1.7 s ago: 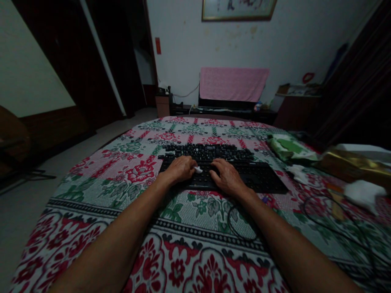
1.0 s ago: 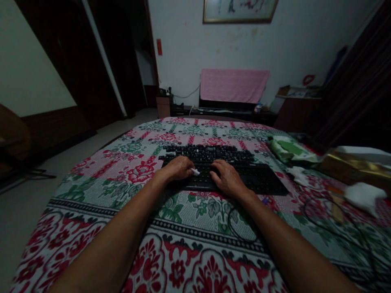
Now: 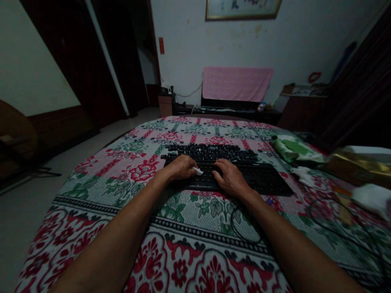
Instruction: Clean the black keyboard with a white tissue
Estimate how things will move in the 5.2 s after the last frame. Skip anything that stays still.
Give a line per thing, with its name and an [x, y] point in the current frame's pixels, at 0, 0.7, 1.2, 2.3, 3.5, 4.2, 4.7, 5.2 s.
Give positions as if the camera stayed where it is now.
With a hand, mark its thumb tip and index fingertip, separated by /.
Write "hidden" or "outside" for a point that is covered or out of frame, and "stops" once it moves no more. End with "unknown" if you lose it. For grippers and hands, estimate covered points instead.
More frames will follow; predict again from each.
left hand: [194, 171]/[196, 171] [197, 172]/[201, 171] [198, 173]/[202, 172] [198, 176]/[200, 177] [190, 174]/[192, 175] stops

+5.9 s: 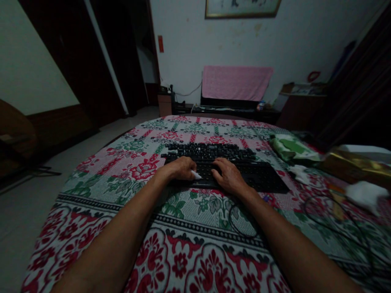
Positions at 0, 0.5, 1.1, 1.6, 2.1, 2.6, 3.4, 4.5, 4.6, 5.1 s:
right hand: [214, 170]/[212, 165] [217, 170]/[212, 165] [220, 176]/[215, 168] stops

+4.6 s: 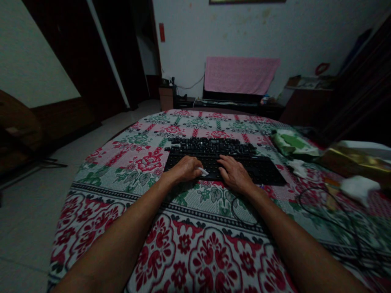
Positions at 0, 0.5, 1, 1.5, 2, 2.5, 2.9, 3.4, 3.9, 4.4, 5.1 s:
small crumpled white tissue: [203, 172] [203, 171] [199, 172] [199, 170] [203, 170] [202, 171] [203, 173] [203, 172] [211, 159] [213, 158] [207, 165]
left hand: [200, 171]/[202, 170] [199, 170]/[202, 169] [196, 173]/[200, 172] [195, 170]/[197, 168] [200, 169]/[200, 170] [199, 170]/[201, 171] [199, 172]/[201, 172] [199, 171]/[202, 172] [211, 159]/[209, 156] [215, 157]/[213, 159] [194, 161]/[197, 160]

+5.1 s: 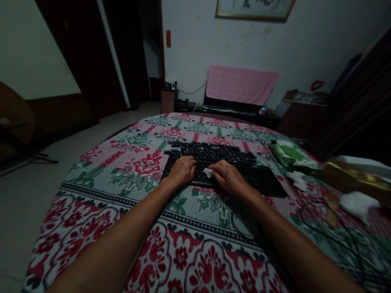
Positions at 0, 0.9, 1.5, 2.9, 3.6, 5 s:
small crumpled white tissue: [208, 172] [206, 170] [209, 172] [206, 179] [211, 182] [214, 180]
right hand: [212, 172]/[208, 170] [212, 172]/[207, 170] [217, 175]/[210, 173] [214, 181]/[207, 181] [218, 184]/[211, 185] [221, 182]/[214, 181]

